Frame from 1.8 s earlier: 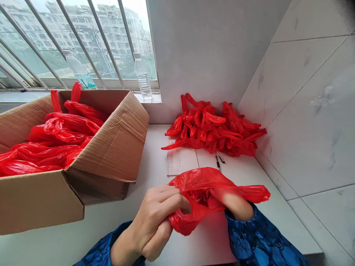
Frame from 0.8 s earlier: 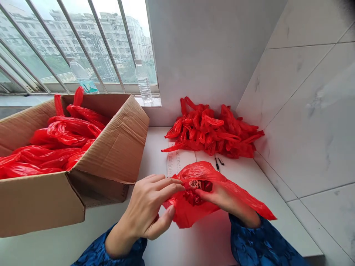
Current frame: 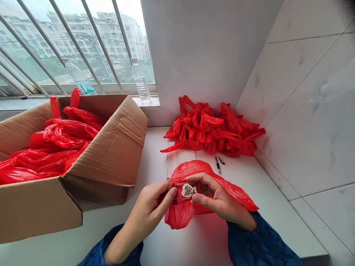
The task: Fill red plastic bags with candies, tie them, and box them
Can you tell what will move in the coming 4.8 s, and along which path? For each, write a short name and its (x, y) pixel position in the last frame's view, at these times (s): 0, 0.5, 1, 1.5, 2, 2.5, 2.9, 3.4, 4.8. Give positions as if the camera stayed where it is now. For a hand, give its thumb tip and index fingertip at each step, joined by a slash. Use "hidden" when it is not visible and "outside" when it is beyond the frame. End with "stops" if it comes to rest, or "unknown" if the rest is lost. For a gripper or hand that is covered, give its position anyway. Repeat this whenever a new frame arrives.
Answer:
red plastic bag of candies: (195, 191) (197, 191) (197, 192) (197, 193) (195, 188) (196, 191) (196, 201) (184, 182) (177, 178)
dark red candy packet with white label: (187, 191) (188, 188) (187, 187) (185, 188) (196, 183) hidden hidden hidden hidden
left hand: (175, 190)/(167, 204) (176, 196)/(181, 204) (172, 194)/(177, 200) (169, 194)/(175, 198) (165, 201)/(165, 201) (174, 251)/(150, 185) (159, 190)/(175, 199) (173, 147)/(175, 158) (173, 144)/(173, 140)
right hand: (191, 197)/(186, 183) (194, 189)/(197, 194) (194, 195)/(200, 197) (194, 196)/(197, 197) (204, 185)/(201, 183) (270, 229)/(289, 200) (247, 171)/(254, 184) (186, 151)/(184, 132) (194, 187)/(193, 192)

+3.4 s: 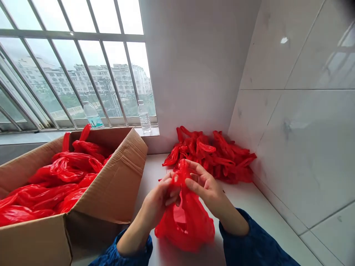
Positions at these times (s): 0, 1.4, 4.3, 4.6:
red plastic bag of candies: (185, 216) (177, 210) (73, 195) (73, 195)
left hand: (174, 179)/(175, 189) (174, 174)/(174, 170) unknown
right hand: (185, 182)/(183, 163) (194, 220)/(193, 226) (233, 155)/(233, 153) (229, 156)/(230, 154)

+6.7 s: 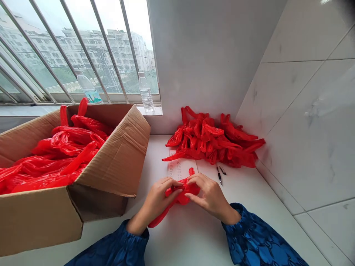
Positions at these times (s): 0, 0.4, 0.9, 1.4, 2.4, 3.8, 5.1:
red plastic bag of candies: (184, 192) (181, 193) (176, 188) (182, 186) (194, 195) (191, 206) (197, 206)
left hand: (181, 189)/(183, 189) (180, 186)/(180, 189) (166, 177)/(167, 180) (164, 175)/(165, 178) (169, 185)/(170, 179) (145, 200)/(166, 185) (152, 204)/(169, 187)
right hand: (187, 194)/(188, 188) (189, 189)/(188, 193) (204, 179)/(206, 182) (212, 173)/(213, 180) (218, 174)/(222, 168) (217, 239)/(209, 227) unknown

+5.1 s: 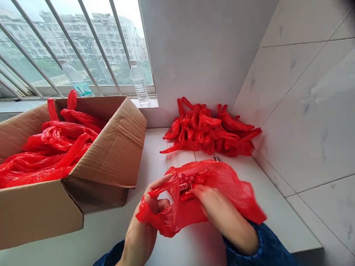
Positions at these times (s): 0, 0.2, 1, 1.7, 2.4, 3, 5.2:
red plastic bag of candies: (194, 194) (191, 193) (190, 194) (191, 195) (190, 195) (190, 194) (186, 190)
left hand: (149, 193)/(167, 177) (150, 193)/(167, 178) (142, 193)/(159, 176) stops

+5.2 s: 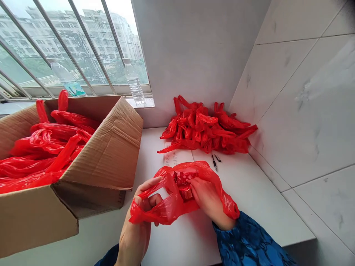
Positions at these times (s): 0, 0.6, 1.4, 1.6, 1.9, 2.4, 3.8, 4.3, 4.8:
red candy packet with white pattern: hidden hidden (187, 186) (188, 188) (190, 189) (186, 181) (194, 183) (187, 182) hidden
left hand: (140, 194)/(157, 178) (139, 195)/(157, 179) (134, 195)/(154, 178) (134, 195)/(154, 178) (135, 194)/(154, 179) (135, 195)/(155, 178) (134, 195)/(155, 179) (132, 196)/(153, 180) (134, 204)/(131, 179)

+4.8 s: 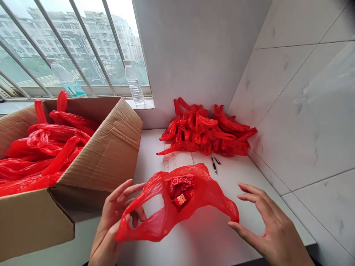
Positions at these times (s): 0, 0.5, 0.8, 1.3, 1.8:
red plastic bag of candies: (182, 196) (191, 190) (188, 205) (188, 207) (184, 206)
left hand: (133, 208)/(130, 182) (154, 177)/(163, 185) (170, 156)/(174, 170) (179, 173)/(179, 181) (177, 174)/(180, 166)
right hand: (233, 218)/(240, 200) (246, 156)/(240, 161) (184, 171)/(188, 143) (192, 164)/(184, 164) (187, 180)/(178, 180)

